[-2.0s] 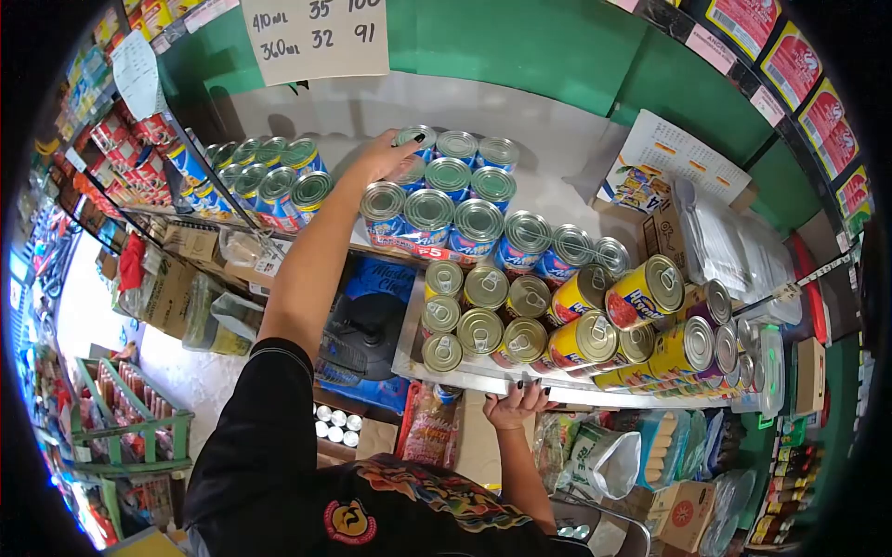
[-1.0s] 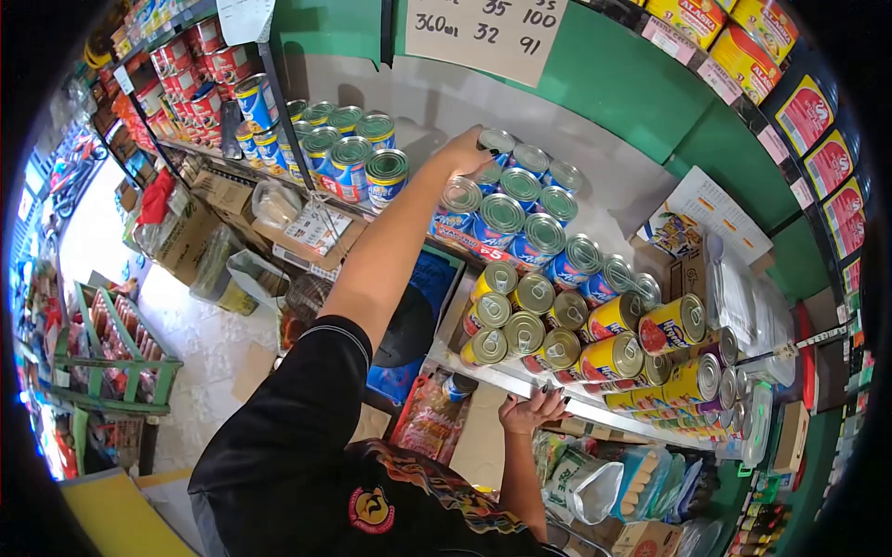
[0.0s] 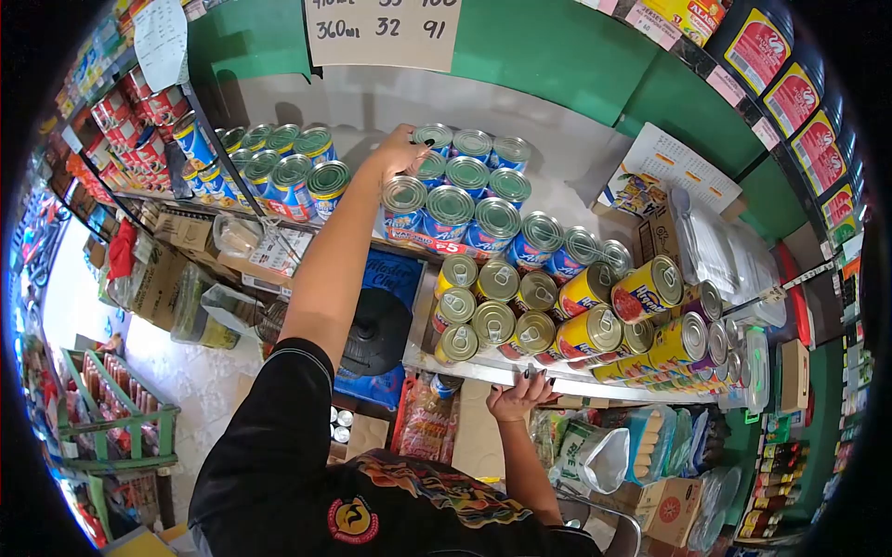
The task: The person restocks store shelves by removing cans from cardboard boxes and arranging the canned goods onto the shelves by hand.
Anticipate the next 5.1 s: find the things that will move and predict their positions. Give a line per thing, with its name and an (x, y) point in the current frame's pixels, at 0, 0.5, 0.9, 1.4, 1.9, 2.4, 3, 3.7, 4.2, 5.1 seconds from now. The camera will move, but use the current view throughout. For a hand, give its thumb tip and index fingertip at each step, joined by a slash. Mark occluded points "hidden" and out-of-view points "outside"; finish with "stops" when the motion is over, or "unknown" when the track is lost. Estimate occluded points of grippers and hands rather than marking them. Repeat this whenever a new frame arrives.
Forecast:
blue Angel milk three-can pack: (574, 252) (574, 252) (574, 252) (574, 252) (548, 223) (539, 222) (515, 203) (513, 204) (578, 247) (550, 247)
left hand: (429, 146)/(419, 132) (516, 204)/(503, 169) (510, 225)/(499, 189) (491, 235)/(484, 185) (483, 225)/(470, 179) (486, 223)/(471, 176) (462, 210)/(454, 171) unknown
right hand: (495, 383)/(522, 373) (500, 382)/(525, 371) (497, 397)/(528, 378) (503, 281)/(526, 235) (507, 168)/(521, 169) (492, 167)/(497, 168) (505, 145)/(520, 135) (486, 151)/(490, 152) (534, 197)/(549, 200) (506, 215)/(534, 189)

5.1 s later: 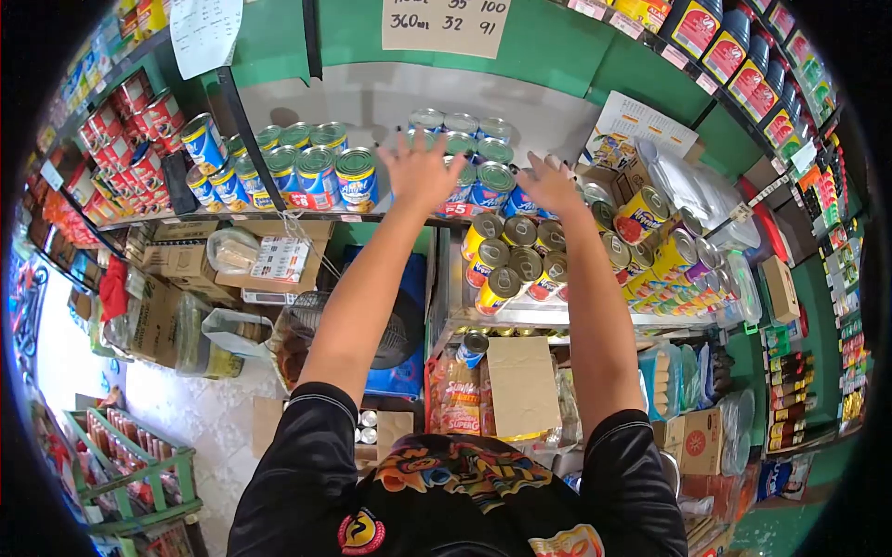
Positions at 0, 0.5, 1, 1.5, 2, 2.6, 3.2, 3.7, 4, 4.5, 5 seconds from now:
yellow Argentina meat can: (641, 214) (641, 214) (641, 214) (641, 214) (641, 214) (715, 252) (532, 337) hidden hidden hidden hidden
yellow Argentina meat can: hidden hidden (607, 262) (607, 262) (607, 262) (614, 253) (491, 329) hidden hidden hidden hidden
yellow Argentina meat can: (617, 254) (617, 254) (617, 254) (617, 254) (617, 254) (617, 254) (617, 254) (617, 254) (617, 254) (620, 258) (626, 308)
left hand: (459, 161)/(440, 135) (458, 170)/(441, 145) (482, 201)/(478, 165) (603, 283)/(613, 244) (616, 318)/(621, 283) (629, 277)/(615, 235) (502, 334)/(496, 312) (481, 326)/(476, 316) (604, 311)/(614, 289) (638, 234)/(621, 198) (636, 236)/(621, 203)

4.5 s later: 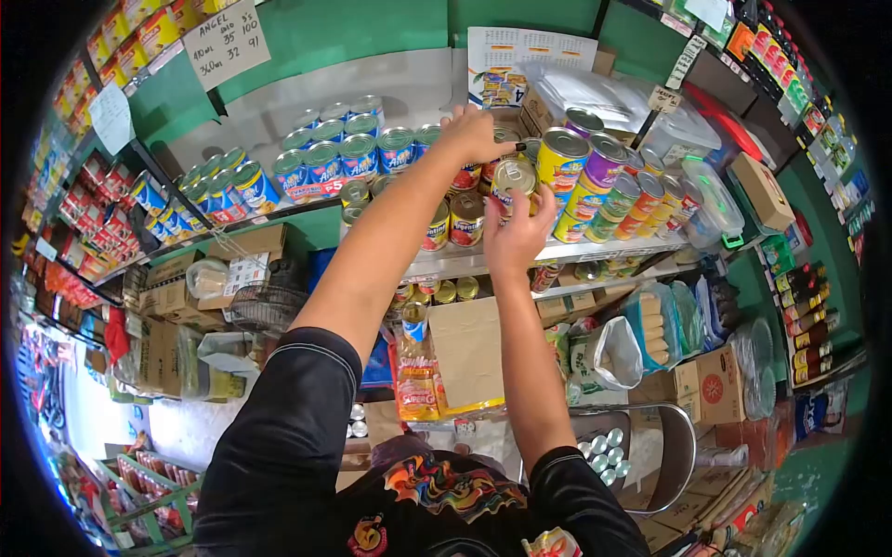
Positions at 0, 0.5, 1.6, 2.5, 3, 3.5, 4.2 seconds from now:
yellow Argentina meat can: (513, 185) (530, 236) (551, 424) (535, 391) hidden hidden hidden
left hand: (512, 150)/(487, 122) (509, 153)/(486, 126) (489, 282)/(474, 264) (475, 304)/(471, 284) (308, 482)/(300, 485) (361, 391)/(344, 370) (376, 250)/(336, 201)
right hand: (497, 201)/(514, 192) (515, 256)/(535, 257) (552, 434)/(579, 423) (537, 399)/(560, 378) (429, 282)/(431, 263) (427, 283)/(433, 269) (411, 286)/(413, 265)

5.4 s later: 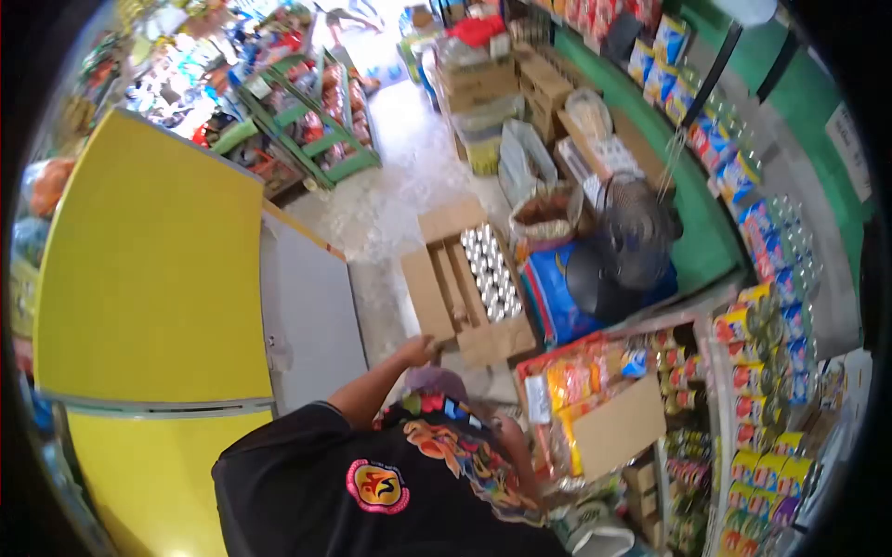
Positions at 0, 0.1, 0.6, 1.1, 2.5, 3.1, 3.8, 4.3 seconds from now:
blue Angel milk three-can pack: (491, 298) (491, 298) (491, 298) (491, 298) (487, 293) (489, 289) (520, 353) (826, 423)
blue Angel milk three-can pack: (475, 256) (475, 256) (475, 256) (475, 256) (473, 252) (463, 259) (399, 288) (425, 331)
left hand: (441, 351)/(436, 338) (452, 340)/(451, 329) (410, 313)/(404, 308) (472, 274)/(475, 266) (478, 267)/(484, 261) (454, 264)/(458, 247) (391, 301)/(386, 279) (421, 349)/(409, 331)
right hand: (491, 426)/(494, 416) (470, 426)/(463, 422) (400, 402)/(400, 400) (492, 321)/(498, 314) (490, 310)/(497, 301) (486, 304)/(499, 300) (508, 426)/(542, 397) (807, 472)/(843, 426)

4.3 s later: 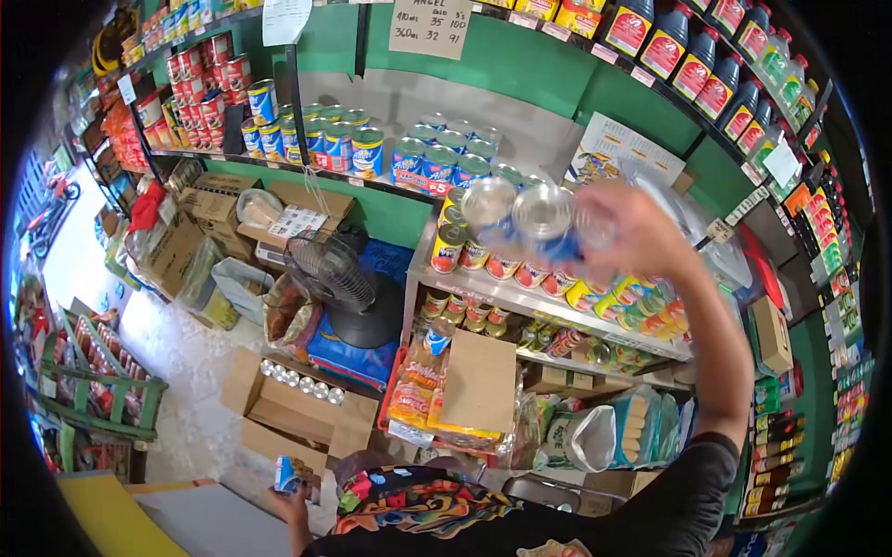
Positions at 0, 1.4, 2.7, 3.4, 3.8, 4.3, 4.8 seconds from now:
blue Angel milk three-can pack: (544, 223) (539, 169) stops
blue Angel milk three-can pack: (290, 475) (280, 451) (389, 232) (562, 119) (561, 136) (544, 149) (541, 154)
left hand: (300, 488)/(281, 485) (290, 456)/(267, 457) (350, 171)/(358, 176) (575, 143)/(576, 103) (569, 154)/(577, 129) (553, 163)/(559, 146) (513, 139)/(521, 125)
right hand: (589, 256)/(579, 196) (535, 148)/(534, 146) (418, 261)/(421, 218) (528, 306)/(563, 300) (519, 309)/(555, 304) stops

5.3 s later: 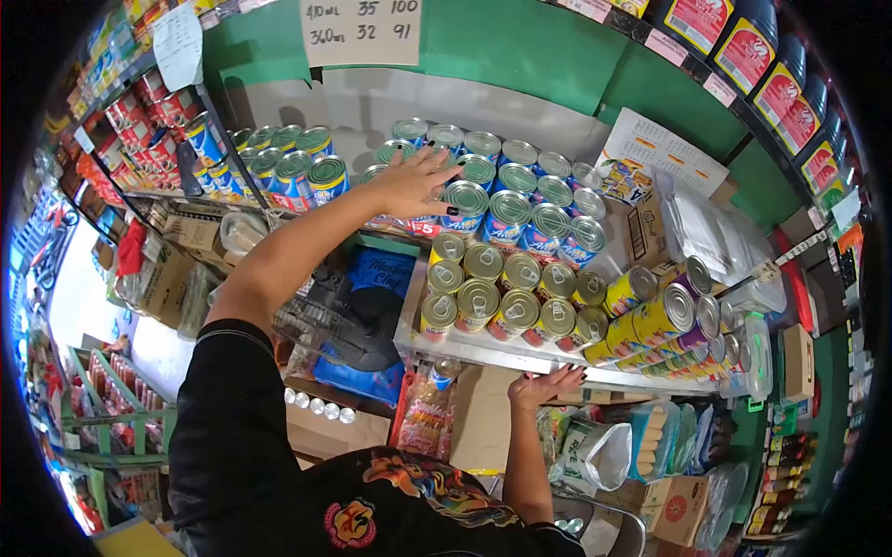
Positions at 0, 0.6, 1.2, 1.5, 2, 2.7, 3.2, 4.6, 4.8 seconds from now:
right hand: (531, 371)/(572, 364) (531, 370)/(569, 364) (533, 401)/(568, 386) (533, 418)/(568, 401) (607, 199)/(619, 186) (582, 173)/(596, 181) (582, 176)/(591, 175) (581, 189)/(602, 182) (543, 162)/(554, 149)

